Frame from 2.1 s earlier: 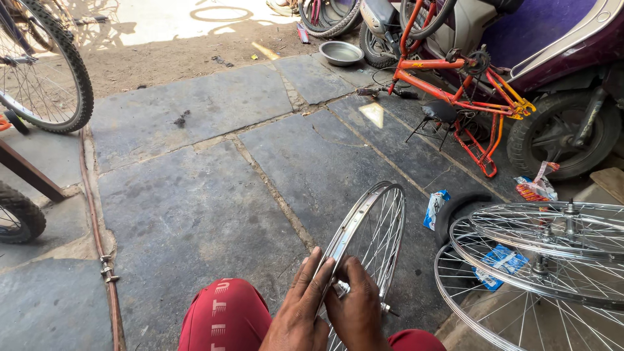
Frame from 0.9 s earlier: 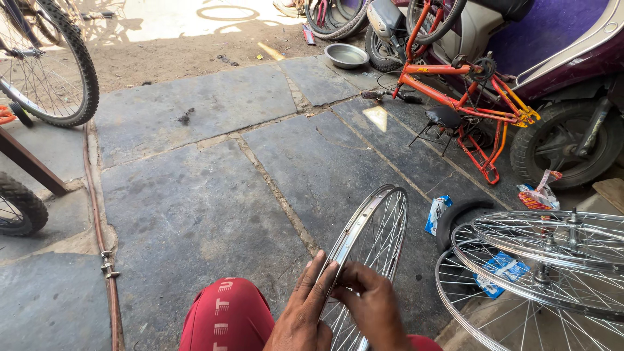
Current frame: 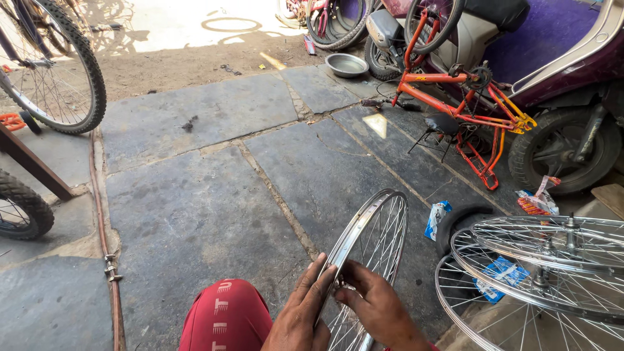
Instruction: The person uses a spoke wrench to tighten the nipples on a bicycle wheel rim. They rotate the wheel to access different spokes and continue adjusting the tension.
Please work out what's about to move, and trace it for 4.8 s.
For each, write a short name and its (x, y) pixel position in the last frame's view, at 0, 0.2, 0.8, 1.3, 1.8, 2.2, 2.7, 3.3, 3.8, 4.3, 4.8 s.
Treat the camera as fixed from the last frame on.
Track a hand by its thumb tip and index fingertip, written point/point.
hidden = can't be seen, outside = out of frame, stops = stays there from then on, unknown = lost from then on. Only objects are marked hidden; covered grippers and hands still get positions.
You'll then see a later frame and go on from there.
left hand: (308, 323)/(332, 267) (314, 320)/(334, 268) (304, 317)/(328, 268) (304, 322)/(325, 271) (315, 316)/(318, 291) (302, 321)/(326, 264) (300, 319)/(326, 264) (301, 315)/(329, 258) (309, 310)/(317, 287) (309, 326)/(332, 268) (305, 327)/(328, 269)
right hand: (339, 289)/(332, 266) (337, 274)/(348, 273) (323, 268)/(328, 262) (326, 275)/(339, 270) (331, 302)/(337, 292) (333, 281)/(333, 267) (328, 283)/(333, 270) (323, 276)/(331, 262) (339, 278)/(345, 271) (346, 277)/(341, 269) (322, 288)/(323, 272)

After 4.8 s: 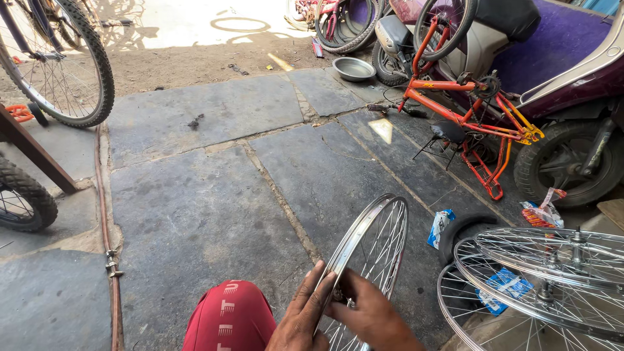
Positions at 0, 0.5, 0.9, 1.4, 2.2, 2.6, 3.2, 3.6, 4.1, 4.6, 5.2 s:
chrome spoked bicycle wheel: (366, 268) (368, 268) (370, 271) (365, 265) (373, 273) (366, 270) (362, 300) (363, 292) (358, 273) (370, 271) (366, 264)
left hand: (305, 336)/(331, 278) (309, 337)/(333, 278) (309, 337)/(335, 281) (312, 332)/(319, 296) (311, 337)/(339, 278) (307, 336)/(330, 280) (307, 342)/(313, 275) (312, 341)/(331, 280) (319, 338)/(314, 296) (313, 330)/(335, 273) (310, 329)/(333, 271)
right hand: (325, 297)/(326, 280) (334, 296)/(342, 286) (331, 283)/(335, 273) (339, 298)/(342, 280) (346, 294)/(341, 273) (336, 297)/(339, 288) (329, 297)/(329, 277) (338, 300)/(337, 289) (336, 312)/(340, 302) (347, 290)/(338, 270) (335, 294)/(338, 278)

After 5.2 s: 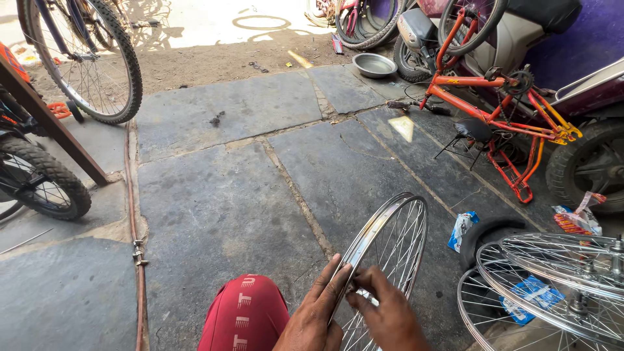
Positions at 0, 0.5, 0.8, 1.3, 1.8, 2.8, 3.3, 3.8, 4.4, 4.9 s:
chrome spoked bicycle wheel: (382, 265) (380, 262) (383, 252) (385, 247) (397, 273) (399, 260) (403, 268) (394, 262) (388, 269) (395, 271)
small metal spoke wrench: (359, 291) (355, 287) (361, 280) (369, 270) (368, 273) (367, 282) (371, 287) (358, 283) (380, 287) (360, 296)
left hand: (324, 327)/(348, 270) (326, 318)/(350, 266) (345, 299)/(348, 266) (343, 292)/(344, 275) (348, 321)/(360, 282) (330, 324)/(361, 264) (331, 328)/(362, 273) (324, 324)/(354, 265) (330, 342)/(341, 291) (325, 332)/(356, 274)
right hand: (350, 294)/(353, 278) (341, 274)/(348, 261) (360, 282)/(353, 263) (376, 260)/(383, 251) (365, 287)/(353, 274) (366, 287)/(361, 276) (357, 270)/(360, 262) (357, 288)/(352, 277) (370, 277)/(375, 272) (363, 278)/(350, 276)

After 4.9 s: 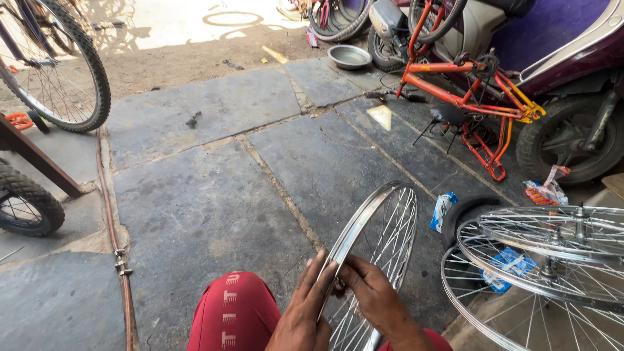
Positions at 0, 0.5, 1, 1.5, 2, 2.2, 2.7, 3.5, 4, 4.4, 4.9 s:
chrome spoked bicycle wheel: (371, 258) (371, 257) (371, 260) (367, 253) (375, 264) (369, 263) (365, 282) (372, 271) (375, 255) stops
left hand: (308, 323)/(334, 265) (307, 323)/(333, 263) (308, 324)/(334, 263) (309, 320)/(330, 259) (314, 321)/(334, 265) (310, 326)/(331, 267) (307, 333)/(315, 279) (316, 318)/(335, 257) (314, 318)/(336, 257) (312, 311)/(334, 257) (314, 311)/(333, 256)
right hand: (341, 268)/(329, 267) (334, 284)/(337, 273) (330, 288)/(325, 265) (326, 283)/(338, 273) (330, 275)/(332, 262) (329, 291)/(329, 276) (332, 285)/(336, 275) (340, 281)/(335, 265) (337, 283)/(334, 272) (327, 273)/(326, 251) (331, 275)/(341, 260)

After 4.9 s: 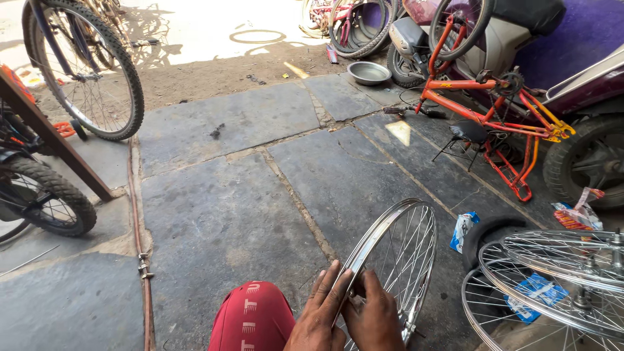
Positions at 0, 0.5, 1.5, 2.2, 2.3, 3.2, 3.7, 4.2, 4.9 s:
chrome spoked bicycle wheel: (388, 273) (393, 274) (382, 284) (397, 274) (397, 273) (377, 267) (386, 268) stops
small metal spoke wrench: (354, 295) (356, 296) (352, 302) (376, 302) (368, 298) (350, 287) (356, 288) (360, 292) (368, 285)
left hand: (326, 329)/(348, 273) (325, 330)/(350, 276) (323, 342)/(328, 309) (330, 331)/(355, 283) (328, 330)/(352, 281) (320, 328)/(339, 281) (324, 328)/(344, 284) (323, 324)/(340, 285) (325, 323)/(332, 300)
right hand: (345, 292)/(355, 277) (344, 289)/(343, 271) (353, 316)/(357, 308) (358, 296)/(363, 278) (355, 283)/(367, 284) (344, 294)/(339, 277) (350, 297)/(350, 291) (349, 299)/(346, 273) (372, 293)/(381, 283)

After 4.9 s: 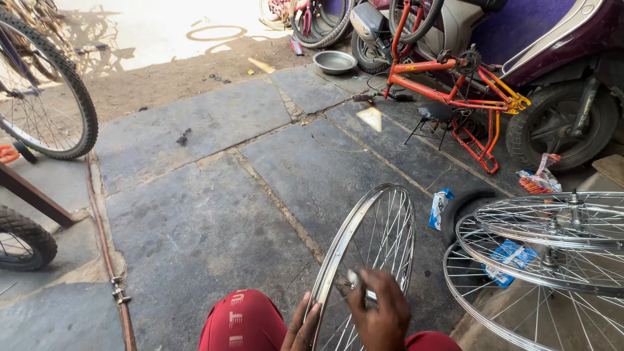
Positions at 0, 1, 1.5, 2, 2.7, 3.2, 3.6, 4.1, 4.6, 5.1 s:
small metal spoke wrench: (352, 279) (344, 281) (337, 278) (342, 277) (338, 288) (347, 286) (333, 277) (332, 280) (339, 289) (333, 287)
left hand: (314, 323)/(318, 298) (315, 313)/(332, 262) (312, 314)/(331, 262) (314, 317)/(328, 261) (322, 331)/(320, 284) (316, 327)/(328, 269) (309, 328)/(321, 264) (308, 331)/(322, 265) (312, 329)/(324, 264) (311, 329)/(319, 267)
right hand: (356, 286)/(364, 275) (330, 274)/(338, 262) (324, 268)/(329, 266) (326, 268)/(337, 265) (339, 294)/(343, 283) (333, 282)/(338, 272) (326, 289)/(329, 282) (326, 291)/(322, 281) (326, 288)/(333, 272) (322, 285)/(330, 285)

